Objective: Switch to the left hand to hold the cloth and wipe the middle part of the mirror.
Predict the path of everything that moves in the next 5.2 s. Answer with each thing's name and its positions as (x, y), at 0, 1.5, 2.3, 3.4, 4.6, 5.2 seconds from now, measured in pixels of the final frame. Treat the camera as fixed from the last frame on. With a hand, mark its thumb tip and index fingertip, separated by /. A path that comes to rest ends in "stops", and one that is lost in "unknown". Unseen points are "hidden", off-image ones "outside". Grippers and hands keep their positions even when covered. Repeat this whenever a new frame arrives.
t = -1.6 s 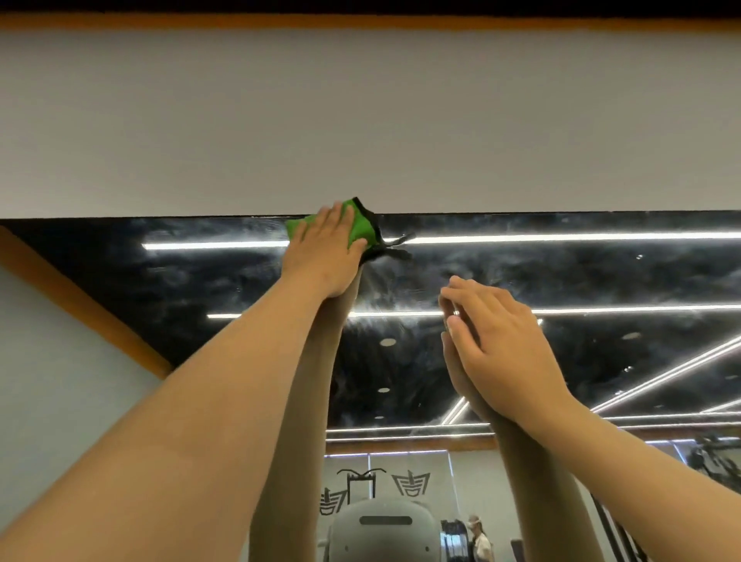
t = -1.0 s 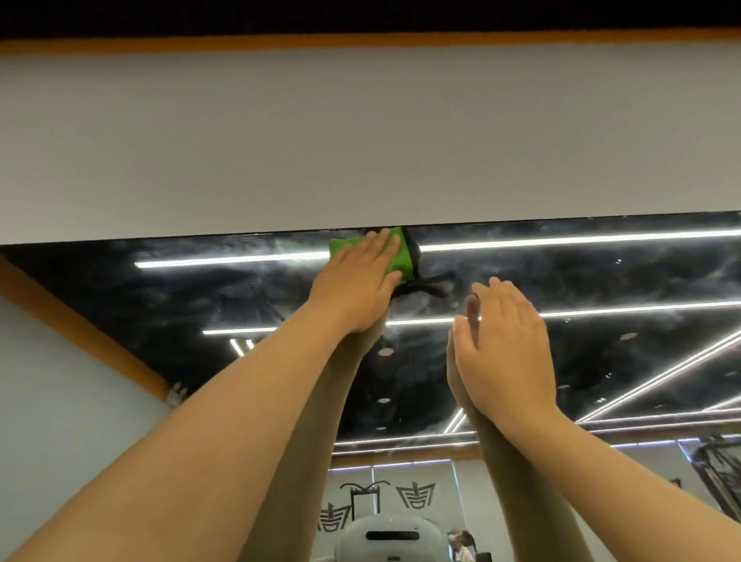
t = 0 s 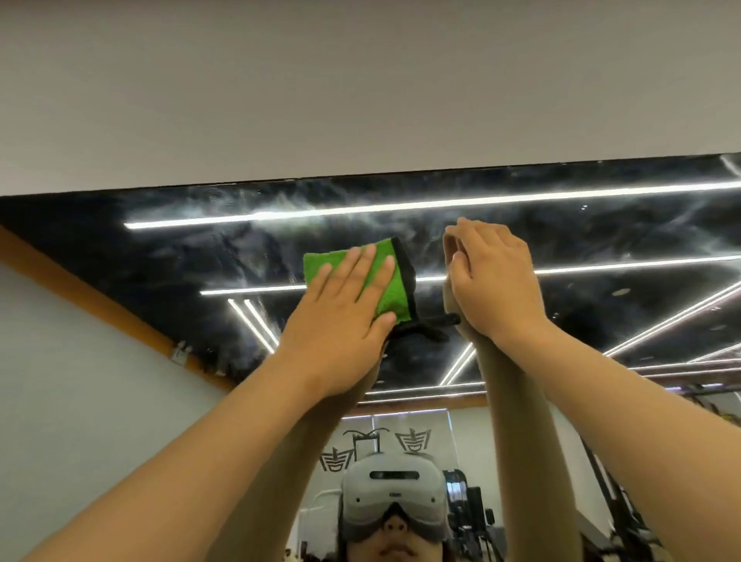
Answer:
green cloth with black trim: (360, 285) (471, 299) (426, 226) (429, 213) (409, 192) (551, 273)
left hand: (392, 301)/(389, 243) (516, 318)/(500, 252) (456, 236)/(436, 195) (469, 222)/(455, 181) (438, 199)/(422, 164) (612, 299)/(572, 234)
right hand: (460, 253)/(449, 231) (581, 257)/(565, 238) (571, 262)/(561, 235) (575, 264)/(559, 239) (590, 261)/(568, 221) (599, 259)/(583, 236)

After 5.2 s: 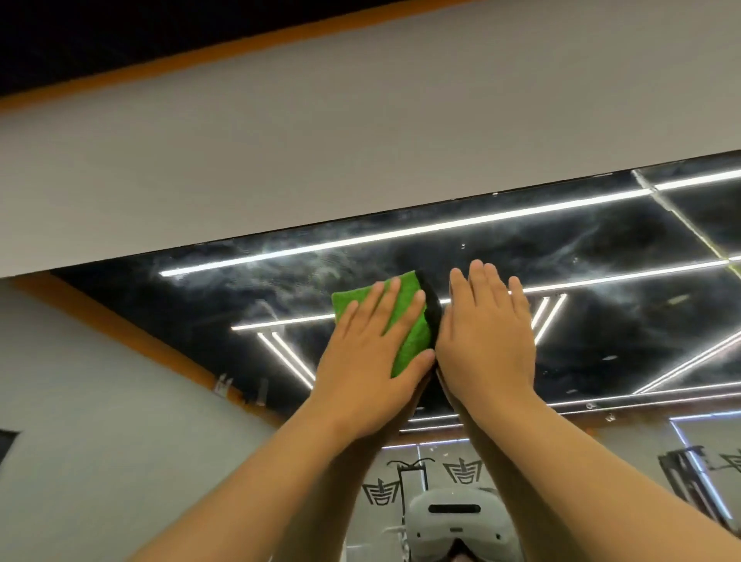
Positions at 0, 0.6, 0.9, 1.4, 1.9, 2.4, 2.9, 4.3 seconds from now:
green cloth with black trim: (384, 324) (435, 382) (439, 380) (501, 383) (391, 252) (390, 232) (545, 228) (617, 193)
left hand: (434, 351)/(418, 280) (476, 404)/(466, 362) (485, 417)/(466, 359) (566, 426)/(529, 361) (425, 256)/(407, 220) (422, 234)/(406, 201) (585, 232)/(574, 192) (670, 192)/(643, 158)
right hand: (450, 303)/(461, 275) (528, 318)/(514, 283) (529, 323)/(519, 281) (587, 330)/(558, 286) (586, 327)/(562, 282) (589, 327)/(560, 285) (635, 307)/(645, 262) outside/(722, 256)

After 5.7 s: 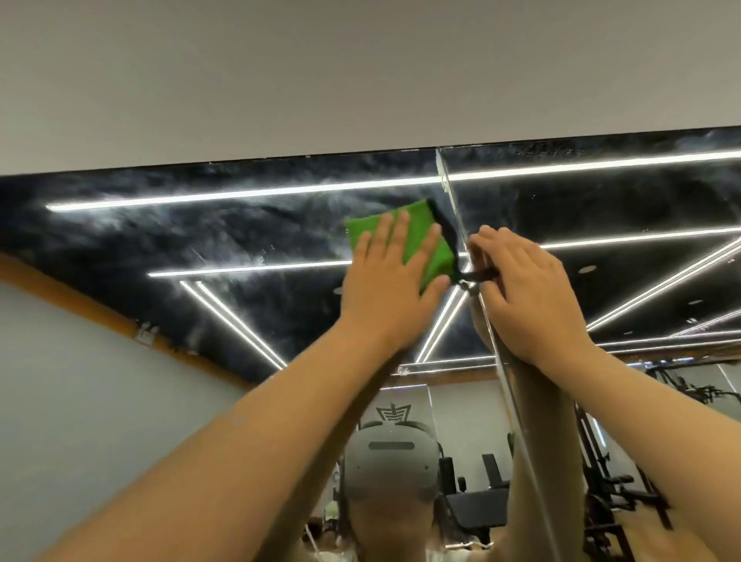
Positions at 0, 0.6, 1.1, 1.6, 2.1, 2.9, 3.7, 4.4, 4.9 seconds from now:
green cloth with black trim: (402, 250) (305, 260) (274, 227) (298, 264) (274, 296) (267, 354) (321, 241) (426, 284) (415, 362)
left hand: (442, 267)/(431, 214) (341, 279)/(334, 228) (307, 242)/(289, 197) (334, 284)/(319, 225) (298, 325)/(298, 266) (303, 393)/(290, 318) (355, 256)/(335, 207) (455, 314)/(454, 246) (444, 407)/(444, 329)

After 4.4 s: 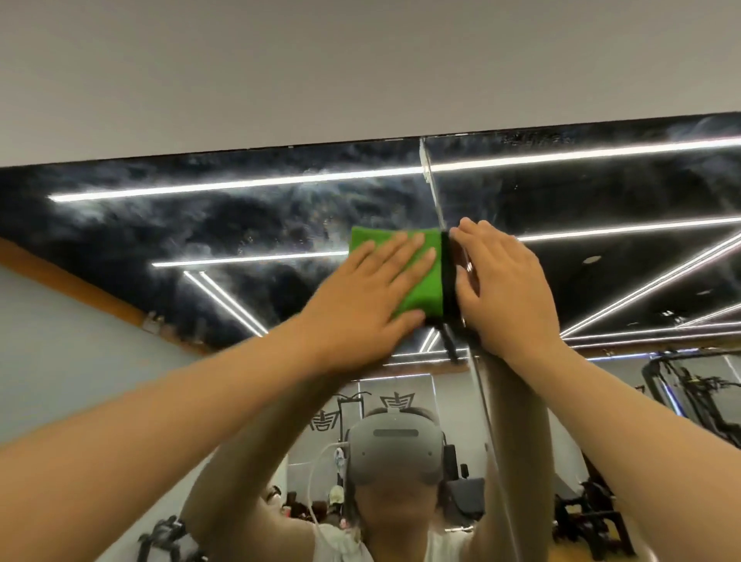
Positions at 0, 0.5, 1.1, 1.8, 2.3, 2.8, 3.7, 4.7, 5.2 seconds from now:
green cloth with black trim: (401, 276) (386, 353) (351, 366) (367, 373) (407, 417) (395, 423) (310, 418) (230, 434) (172, 453)
left hand: (427, 306)/(430, 238) (410, 398)/(416, 320) (378, 395)/(374, 333) (285, 467)/(279, 398) (282, 465)/(276, 393) (279, 464)/(273, 393) (230, 460)/(217, 383) (130, 444)/(106, 384) (98, 447)/(105, 387)
right hand: (457, 264)/(456, 229) (460, 262)/(454, 230) (358, 360)/(354, 314) (324, 391)/(348, 319) (402, 438)/(391, 366) (391, 445)/(381, 375) (307, 444)/(287, 380) (214, 464)/(205, 397) (137, 505)/(133, 436)

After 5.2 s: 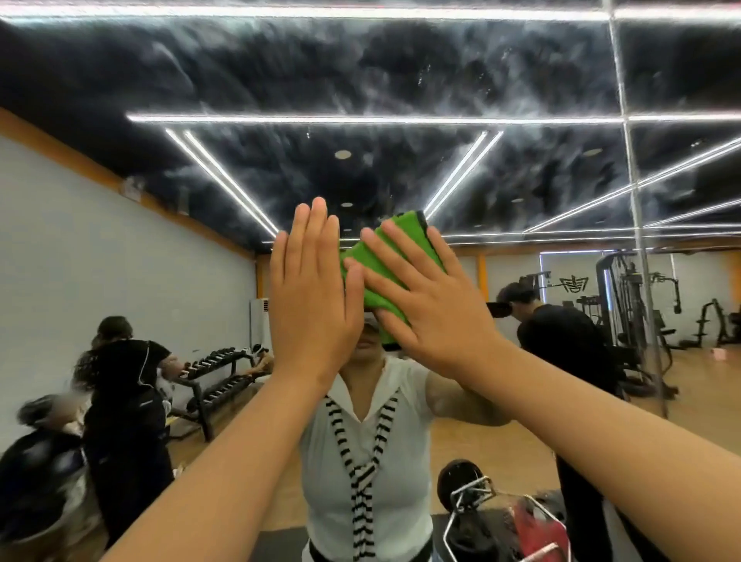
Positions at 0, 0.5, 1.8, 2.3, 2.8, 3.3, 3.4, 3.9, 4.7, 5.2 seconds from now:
green cloth with black trim: (394, 267) (411, 277) (315, 204) (296, 160) (301, 162) (297, 165) (299, 195) (342, 317) (399, 278) (351, 320)
left hand: (350, 256)/(326, 211) (325, 269)/(307, 213) (267, 307)/(243, 250) stops
right hand: (375, 301)/(352, 253) (404, 309)/(378, 262) (303, 233)/(281, 191) (277, 175)/(267, 139) (272, 177)/(274, 126) (266, 181)/(272, 134) (271, 219)/(275, 168) (314, 353)/(313, 291) (375, 293)/(382, 236) (325, 338)/(333, 280)

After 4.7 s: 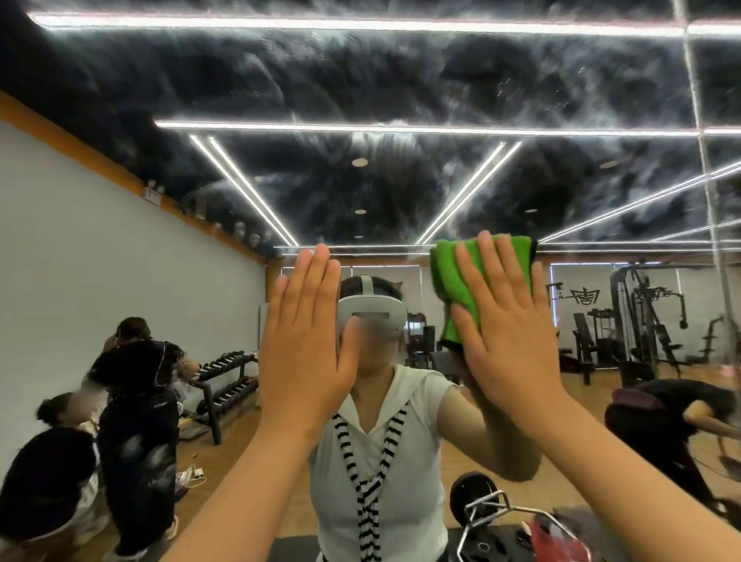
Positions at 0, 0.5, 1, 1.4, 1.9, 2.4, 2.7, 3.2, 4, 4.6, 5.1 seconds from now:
green cloth with black trim: (482, 285) (433, 325) (433, 303) (419, 374) (420, 376) (408, 357) (338, 207) (335, 206) (219, 250) (251, 231) (255, 252)
left hand: (349, 311)/(327, 256) (348, 312)/(326, 254) (347, 310)/(329, 255) (344, 310)/(325, 253) (344, 309)/(327, 255) (218, 297)/(202, 235) (159, 322)/(157, 264) (153, 324)/(147, 265) stops
right hand: (456, 299)/(463, 243) (407, 342)/(414, 285) (409, 324)/(414, 265) (396, 400)/(393, 337) (394, 402)/(396, 341) (379, 377)/(383, 318) (310, 207)/(331, 161) (312, 200)/(340, 155) (199, 282)/(193, 233) (211, 235)/(229, 184) (220, 252)/(242, 201)

